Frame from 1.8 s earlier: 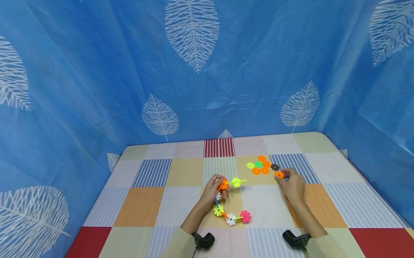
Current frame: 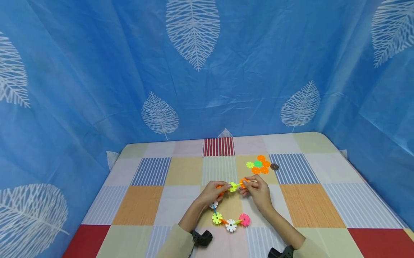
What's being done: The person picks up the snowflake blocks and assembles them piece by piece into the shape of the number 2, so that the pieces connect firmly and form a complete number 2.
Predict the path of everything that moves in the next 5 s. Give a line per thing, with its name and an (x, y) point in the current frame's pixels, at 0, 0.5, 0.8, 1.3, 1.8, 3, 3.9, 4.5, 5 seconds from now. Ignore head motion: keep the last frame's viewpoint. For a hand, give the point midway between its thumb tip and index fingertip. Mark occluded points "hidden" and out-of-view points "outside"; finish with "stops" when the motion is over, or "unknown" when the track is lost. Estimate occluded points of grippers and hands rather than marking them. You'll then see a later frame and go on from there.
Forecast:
orange snowflake block: (256, 170) (256, 170) (255, 170) (258, 173) (250, 179) (250, 180) (249, 183) stops
right hand: (246, 181) (256, 172) (257, 171) (258, 173) (252, 181) (252, 182) (251, 186) (250, 187) (277, 166)

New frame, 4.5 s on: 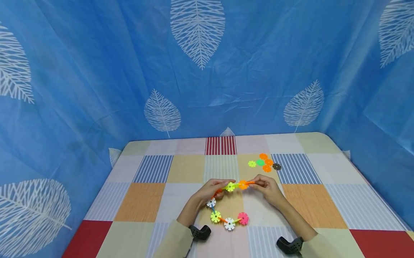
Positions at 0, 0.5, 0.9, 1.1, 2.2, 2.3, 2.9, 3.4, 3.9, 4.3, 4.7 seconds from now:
brown snowflake block: (277, 166) (277, 166) (276, 168) (265, 174) (257, 182) (256, 182) (256, 182) (255, 182) (254, 182) (256, 184) (259, 183)
right hand: (252, 186) (280, 166) (278, 170) (267, 173) (259, 182) (259, 182) (258, 181) (257, 181) (256, 181) (255, 179) (247, 187)

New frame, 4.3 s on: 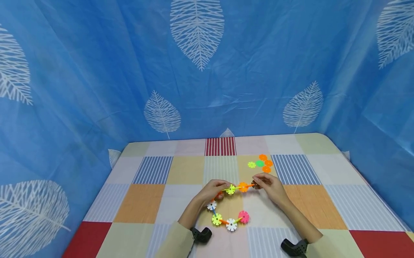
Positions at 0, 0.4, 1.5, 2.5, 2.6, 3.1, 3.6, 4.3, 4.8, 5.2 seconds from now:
multicolored snowflake block chain: (231, 190) (232, 188) (244, 164) (235, 181) (235, 181) (236, 184) (236, 183) (236, 183) (237, 177) (237, 178)
orange snowflake block: (243, 187) (245, 187) (255, 172) (231, 189) (231, 190) (230, 194) (231, 193) (231, 193) (232, 187) (231, 188)
brown snowflake block: (256, 185) (259, 184) (264, 184) (224, 199) (224, 201) (223, 205) (223, 205) (223, 200) (224, 197) (224, 197)
neon yellow snowflake block: (252, 165) (252, 165) (252, 165) (252, 165) (252, 165) (252, 165) (252, 165) (254, 164) (261, 179) (260, 181)
green snowflake block: (260, 163) (260, 163) (260, 163) (260, 163) (260, 163) (260, 163) (260, 163) hidden hidden (268, 180)
orange snowflake block: (263, 157) (263, 157) (263, 157) (263, 157) (263, 157) (263, 157) (263, 157) hidden hidden (268, 171)
orange snowflake block: (267, 169) (267, 169) (267, 169) (267, 169) (267, 169) (267, 169) (267, 169) hidden hidden (273, 185)
left hand: (233, 187) (233, 185) (219, 176) (216, 163) (216, 164) (216, 167) (212, 171) (232, 197) (231, 190) (224, 190)
right hand: (255, 180) (246, 188) (257, 171) (234, 197) (234, 198) (235, 200) (251, 180) (254, 160) (261, 176) (262, 182)

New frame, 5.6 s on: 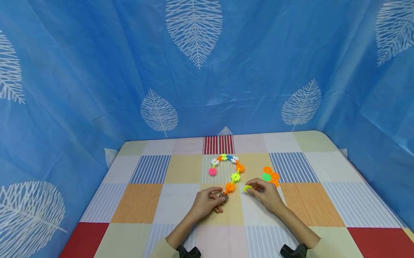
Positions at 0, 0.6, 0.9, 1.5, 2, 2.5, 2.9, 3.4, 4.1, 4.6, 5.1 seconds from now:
neon yellow snowflake block: (248, 188) (233, 194) (232, 196) stops
green snowflake block: (267, 177) (267, 177) (267, 177) (267, 177) (267, 175) (263, 180) (240, 193) (237, 195) stops
orange snowflake block: (267, 170) (267, 170) (267, 170) (267, 170) (267, 170) (267, 170) (267, 170) (267, 170) (267, 170) (267, 169) (258, 173)
right hand: (249, 189) (235, 197) (234, 198) (233, 197) (265, 176) (261, 182) (242, 190) (238, 193) (237, 195) (266, 170) (260, 173)

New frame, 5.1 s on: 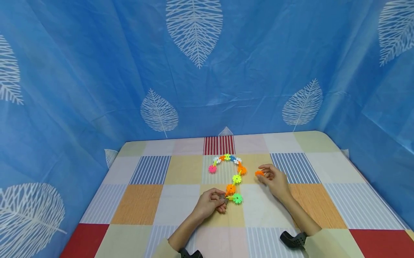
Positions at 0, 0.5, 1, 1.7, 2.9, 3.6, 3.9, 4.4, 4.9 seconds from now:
orange snowflake block: (259, 173) (246, 192) (245, 194) (244, 196) (243, 193) (243, 196) (243, 196) (242, 195) (240, 190)
orange snowflake block: (276, 177) (276, 177) (276, 177) hidden (252, 192) (249, 196) (250, 195) (249, 195) (247, 189)
orange snowflake block: (275, 185) (275, 185) (275, 185) (275, 185) (275, 185) (275, 185) (275, 185) (273, 186) (261, 187)
right hand: (260, 174) (248, 194) (246, 198) (260, 180) (254, 190) (250, 193) (250, 192) (275, 184) (263, 185)

